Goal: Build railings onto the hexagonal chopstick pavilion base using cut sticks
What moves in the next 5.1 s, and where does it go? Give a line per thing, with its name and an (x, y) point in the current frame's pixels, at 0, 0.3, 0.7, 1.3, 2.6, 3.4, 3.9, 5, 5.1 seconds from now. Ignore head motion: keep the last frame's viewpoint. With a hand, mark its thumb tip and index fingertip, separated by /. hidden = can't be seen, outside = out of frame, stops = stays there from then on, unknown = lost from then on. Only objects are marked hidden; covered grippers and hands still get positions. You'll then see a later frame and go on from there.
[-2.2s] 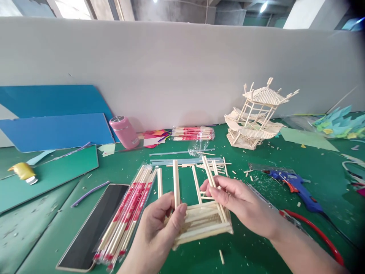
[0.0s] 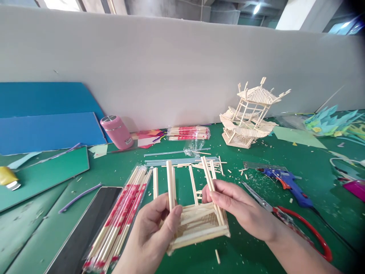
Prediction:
hexagonal chopstick pavilion base: (196, 216) (196, 217) (194, 216) (192, 214) (191, 211) (199, 216) (198, 218) (188, 223) (188, 223)
left hand: (186, 206)/(177, 227) (186, 205)/(177, 227) (180, 200)/(177, 223) (181, 195)/(174, 220) (170, 198)/(167, 216) (188, 216)/(192, 232) (193, 216)/(194, 233) (166, 212)/(172, 221) (170, 215)/(176, 231)
right hand: (212, 193)/(210, 205) (212, 193)/(211, 207) (214, 191)/(207, 189) (215, 201)/(205, 204) (212, 195)/(212, 209) (206, 199)/(206, 212) (206, 200)/(206, 213) (210, 208)/(208, 216) (210, 211)/(206, 218)

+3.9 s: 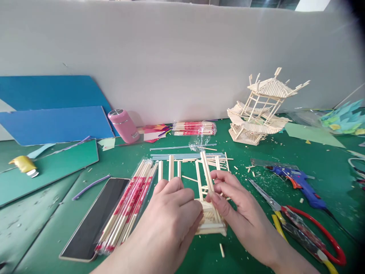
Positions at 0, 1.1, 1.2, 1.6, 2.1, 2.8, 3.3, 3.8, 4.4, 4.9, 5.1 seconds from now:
hexagonal chopstick pavilion base: (204, 212) (194, 216) (194, 216) (193, 215) (188, 218) (192, 216) (197, 215) (202, 211) (199, 207) (213, 202) (213, 200)
left hand: (199, 209)/(200, 226) (173, 204)/(178, 213) (176, 207)/(182, 223) (169, 206)/(180, 213) (165, 210)/(174, 225) (168, 210)/(176, 226) (174, 211)/(178, 229) (178, 210)/(183, 229) (169, 203)/(174, 198) (207, 214)/(206, 224) (210, 209)/(207, 225)
right hand: (213, 195)/(212, 207) (217, 203)/(214, 210) (217, 206)/(213, 212) (249, 161)/(247, 154) (197, 173)/(195, 169) (205, 179)/(203, 174) (209, 176)/(208, 170) (255, 227)/(247, 212) (227, 231)/(222, 195) stops

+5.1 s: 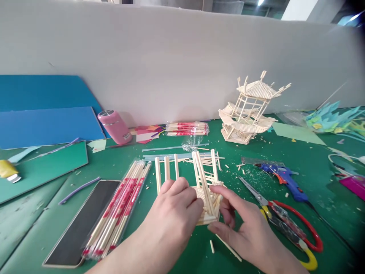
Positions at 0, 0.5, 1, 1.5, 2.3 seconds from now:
hexagonal chopstick pavilion base: (201, 198) (201, 198) (190, 199) (188, 206) (185, 201)
left hand: (197, 207)/(195, 222) (198, 211)/(195, 223) (160, 204)/(164, 195) (171, 242)/(180, 235) (169, 237)/(179, 227)

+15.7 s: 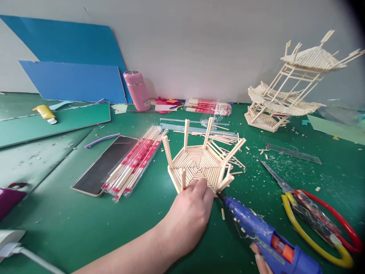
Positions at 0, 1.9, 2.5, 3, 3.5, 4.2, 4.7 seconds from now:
hexagonal chopstick pavilion base: (197, 165) (199, 165) (198, 167) (199, 165) (202, 159) (202, 147) (205, 146)
left hand: (205, 200)/(209, 205) (206, 200)/(213, 183) (180, 196)/(180, 183) (183, 190)/(190, 194) (191, 174)/(192, 184) (189, 144)/(191, 148) (198, 158)/(196, 139)

